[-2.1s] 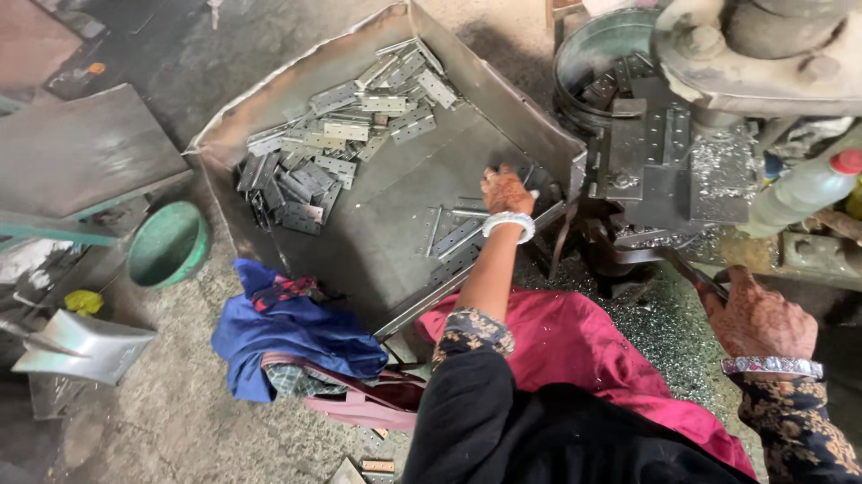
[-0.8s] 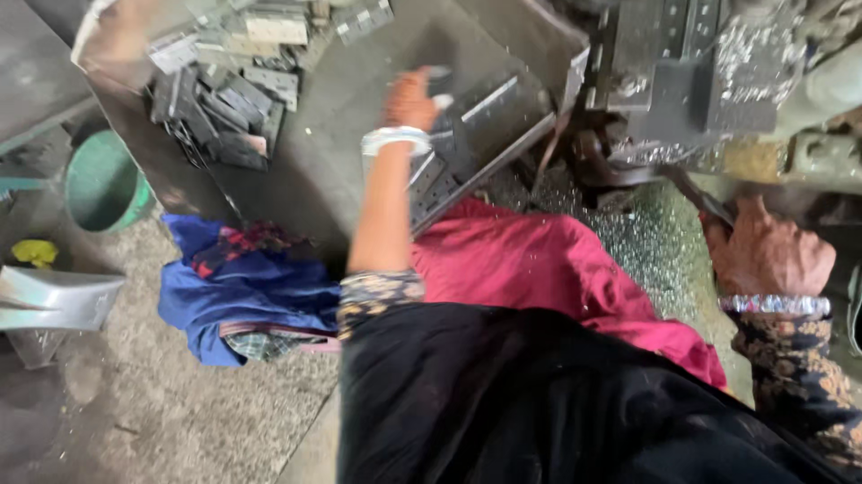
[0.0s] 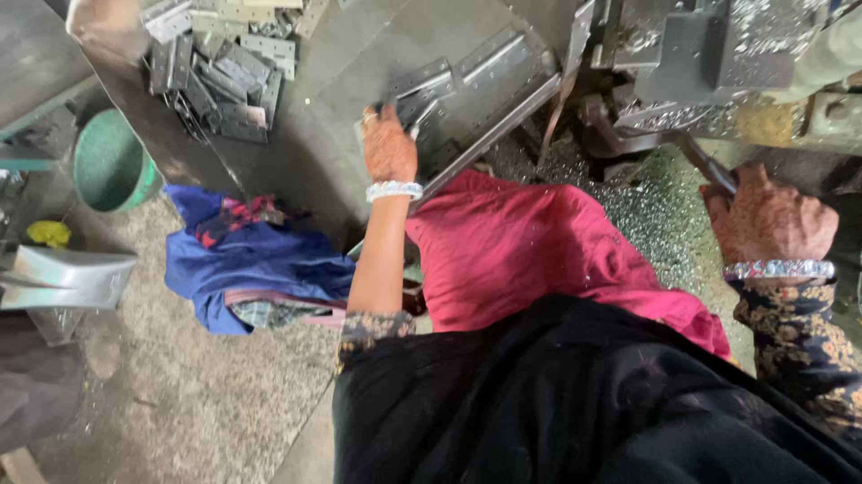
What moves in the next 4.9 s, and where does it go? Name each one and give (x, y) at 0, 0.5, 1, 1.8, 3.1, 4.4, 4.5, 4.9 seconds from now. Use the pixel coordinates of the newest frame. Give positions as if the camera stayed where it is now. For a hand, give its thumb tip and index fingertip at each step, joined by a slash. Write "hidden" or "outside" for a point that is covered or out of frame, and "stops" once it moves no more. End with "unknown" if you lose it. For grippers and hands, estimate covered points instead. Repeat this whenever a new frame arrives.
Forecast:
bent metal press lever: (680, 140) (684, 141) (705, 152) (699, 150) (680, 170) (692, 177) (685, 169) (677, 181)
steel butt hinge: (432, 166) (437, 161) (602, 146) (674, 50) outside (695, 34) (673, 52) (680, 13)
left hand: (419, 130)/(393, 102) (431, 162)/(425, 141) (597, 169)/(588, 153) (697, 112)/(667, 99) (685, 58)/(670, 47) (722, 55)/(703, 55) (697, 99)/(671, 86) (711, 61)/(681, 38)
right hand: (704, 194)/(745, 206) (690, 190)/(733, 186) (600, 197)/(615, 154) (729, 183)/(747, 182) (686, 213)/(717, 225) (681, 201)/(712, 202) (681, 204)/(719, 209) (685, 210)/(706, 221)

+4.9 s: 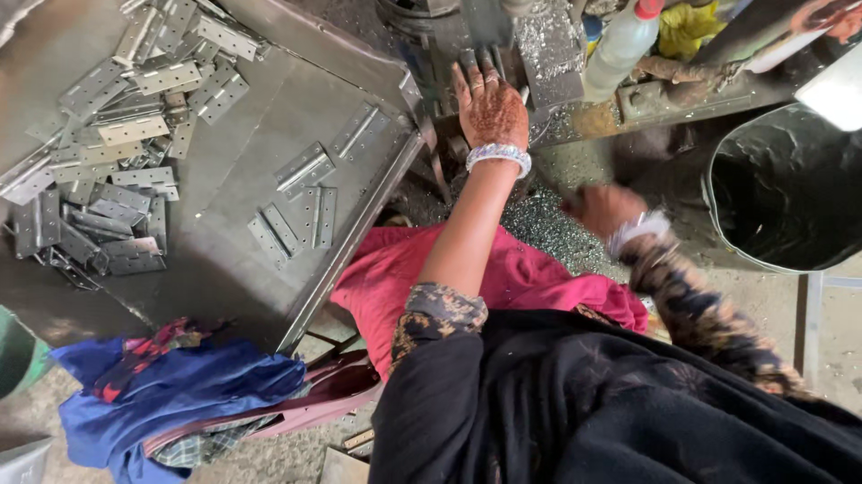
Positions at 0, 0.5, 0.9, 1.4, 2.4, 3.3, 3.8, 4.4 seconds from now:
bent metal press lever: (545, 186) (543, 182) (544, 178) (542, 180) (539, 157) (551, 173) (543, 185) (544, 173)
steel butt hinge: (485, 63) (481, 62) (478, 49) (473, 46) (481, 33) (481, 33) hidden hidden
steel butt hinge: (357, 133) (357, 133) (357, 133) (357, 133) (371, 122) (503, 89) (482, 62) (481, 48)
left hand: (524, 91)/(497, 79) (517, 93)/(500, 75) (501, 80)/(492, 72) (498, 82)/(488, 59) (384, 138)/(349, 120) (533, 123)/(511, 114) (516, 98)/(498, 101) (502, 99)/(496, 88)
right hand: (560, 207)/(581, 209) (559, 214)/(578, 216) (559, 209)/(579, 207) (553, 214)/(572, 216) (568, 154)/(583, 144) (550, 200)/(576, 176) (556, 219)/(573, 217) (563, 210)/(584, 210)

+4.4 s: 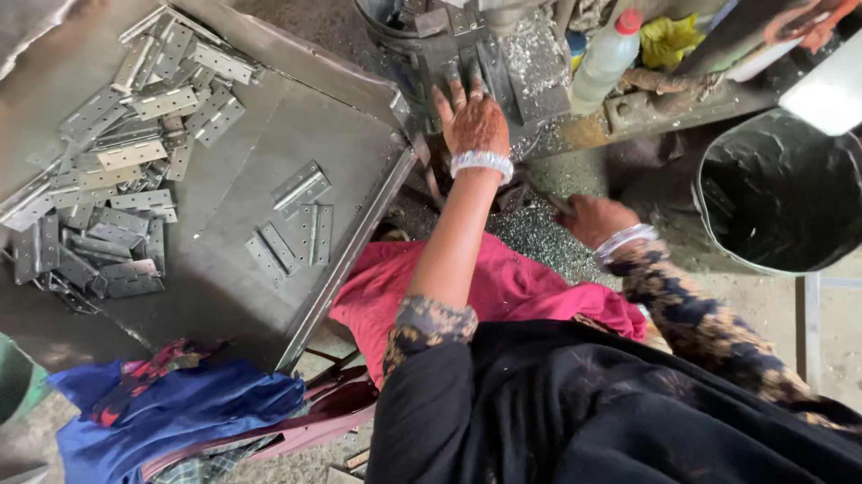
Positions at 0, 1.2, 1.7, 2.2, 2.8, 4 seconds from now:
steel butt hinge: (469, 67) (511, 80) (484, 104) (477, 92) (472, 76) (478, 49)
left hand: (491, 115)/(485, 105) (522, 98)/(521, 78) (510, 132)/(489, 127) (508, 117)/(486, 91) (496, 116)/(488, 104) (453, 124)/(442, 107)
right hand: (556, 221)/(578, 220) (551, 184)/(572, 165) (541, 206)/(570, 193) (546, 226)/(569, 226) (552, 219)/(571, 219) (562, 206)/(573, 187)

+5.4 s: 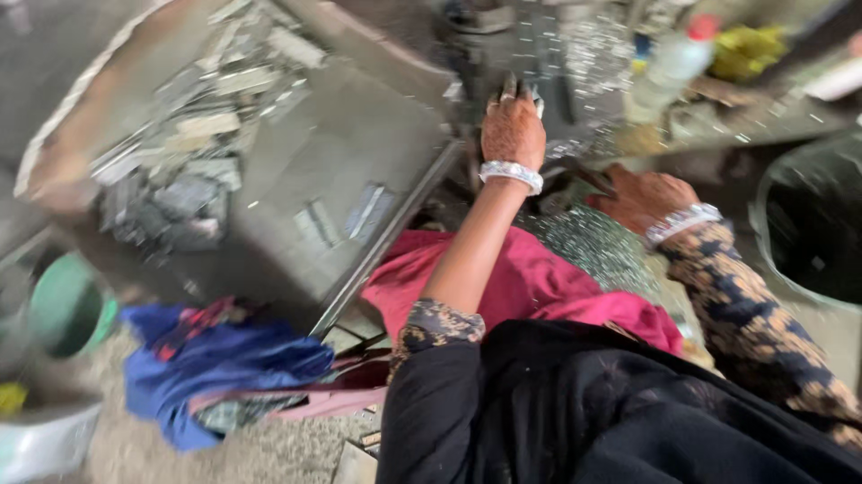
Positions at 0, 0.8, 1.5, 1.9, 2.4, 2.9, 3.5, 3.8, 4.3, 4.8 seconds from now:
bent metal press lever: (579, 171) (579, 191) (578, 189) (577, 188) (584, 194) (582, 191) (580, 191) (581, 187) (581, 194) (585, 175)
steel butt hinge: (523, 94) (531, 94) (533, 83) (530, 82) (528, 87) (527, 78) (527, 66) (526, 66) (523, 55) (542, 124)
left hand: (529, 111)/(527, 107) (563, 118)/(545, 95) (549, 110)/(542, 87) (545, 117)/(542, 100) (545, 114)/(540, 95) (540, 117)/(539, 108) (540, 102)/(538, 92) (543, 101)/(537, 90) (543, 89)/(539, 74) (543, 149)/(547, 130)
right hand: (588, 202)/(619, 185) (591, 227)/(615, 229) (593, 222)/(612, 220) (594, 223)/(613, 221) (595, 217)/(620, 215) (594, 229)/(617, 226) (595, 222)/(619, 223) (598, 221)/(623, 219) (592, 226)/(612, 224) (615, 163)/(634, 156)

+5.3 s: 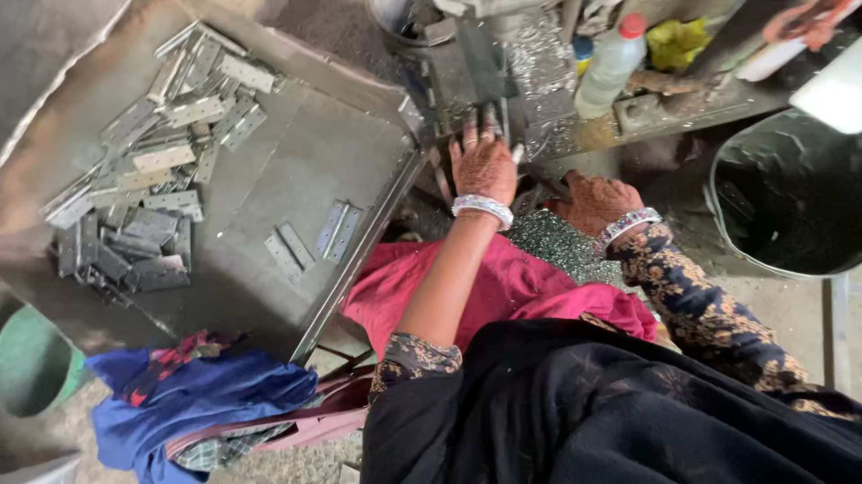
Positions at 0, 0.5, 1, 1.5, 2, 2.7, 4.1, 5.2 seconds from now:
bent metal press lever: (539, 175) (542, 194) (543, 192) (542, 186) (542, 186) (521, 169) (543, 187) (547, 195)
steel butt hinge: (493, 118) (482, 91) (477, 88) (472, 73) (482, 68) hidden hidden hidden
steel butt hinge: (338, 231) (338, 231) (338, 231) (338, 231) (338, 231) (347, 202) (485, 98) (473, 67)
left hand: (516, 143)/(499, 134) (514, 118)/(497, 107) (499, 114)/(492, 104) (495, 103)/(491, 96) (475, 125)/(464, 99) (357, 206)/(333, 198) (510, 124)/(497, 114) (491, 88)/(487, 81)
right hand: (545, 207)/(572, 187) (558, 226)/(579, 222) (554, 225)/(576, 225) (565, 218)/(593, 213) (569, 215)/(584, 198) (568, 159)/(582, 160) (566, 216)/(593, 212) (558, 230)/(579, 224)

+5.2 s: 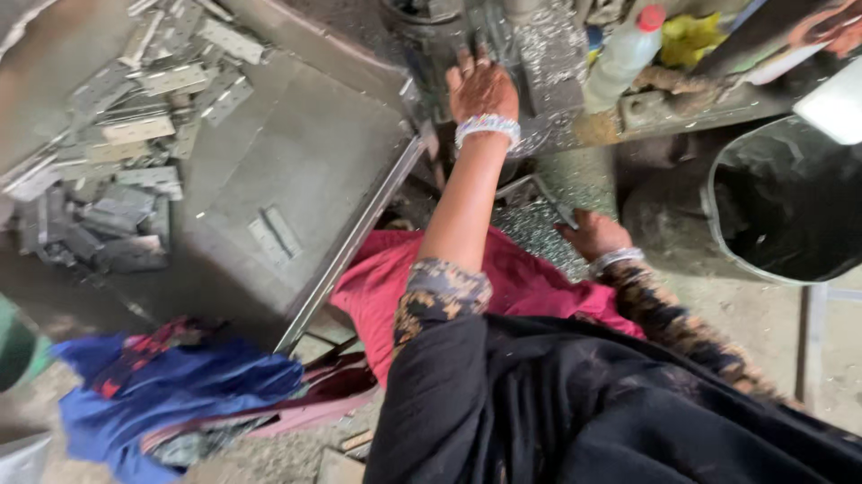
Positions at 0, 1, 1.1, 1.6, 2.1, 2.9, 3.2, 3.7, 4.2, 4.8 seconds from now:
bent metal press lever: (545, 190) (541, 170) (542, 170) (540, 172) (543, 179) (544, 186) (531, 174) (526, 162) (543, 177) (540, 179)
steel butt hinge: (480, 51) (494, 103) (490, 80) (488, 72) (477, 56) (464, 60) (490, 38) (490, 38) (490, 38) hidden
steel butt hinge: (275, 235) (275, 235) (275, 235) (275, 235) (275, 235) (275, 235) (281, 223) (345, 168) (490, 89) (487, 72)
left hand: (496, 74)/(492, 67) (508, 135)/(500, 135) (512, 117)/(500, 107) (508, 103)/(502, 98) (497, 93)/(491, 78) (490, 85)/(479, 50) (293, 208)/(269, 212) (363, 185)/(342, 163) (486, 98)/(482, 86) (519, 96)/(497, 86)
right hand: (555, 227)/(576, 221) (548, 198)/(581, 184) (549, 197)/(578, 184) (564, 206)/(590, 199) (563, 208)/(591, 211) (561, 220)/(582, 216) (586, 166)/(595, 154) (560, 174)/(579, 153) (556, 216)/(580, 186) (554, 218)/(575, 212)

